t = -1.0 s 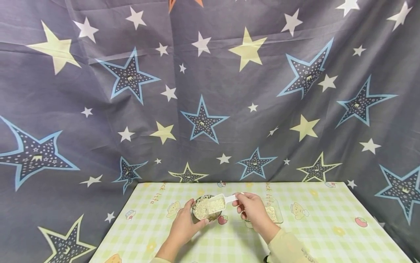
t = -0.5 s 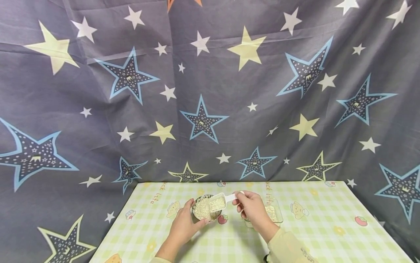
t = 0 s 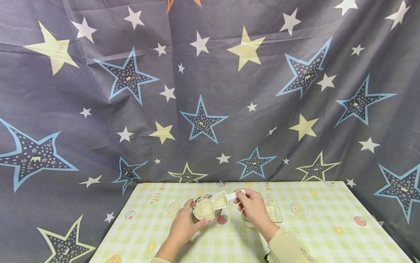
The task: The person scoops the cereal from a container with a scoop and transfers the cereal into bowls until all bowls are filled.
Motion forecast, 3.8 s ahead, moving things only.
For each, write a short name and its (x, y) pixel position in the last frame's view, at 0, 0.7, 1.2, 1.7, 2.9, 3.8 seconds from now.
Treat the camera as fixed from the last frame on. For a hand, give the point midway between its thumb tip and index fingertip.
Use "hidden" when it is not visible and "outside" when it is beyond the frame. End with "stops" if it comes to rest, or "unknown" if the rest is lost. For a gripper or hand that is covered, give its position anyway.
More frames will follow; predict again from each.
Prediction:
white plastic scoop: (224, 199) (224, 195) (221, 192) (217, 200) (248, 196) (272, 212)
left hand: (196, 208) (196, 208) (196, 208) (196, 208) (198, 213) (216, 236)
right hand: (229, 192) (227, 190) (223, 191) (217, 203) (250, 198) (277, 204)

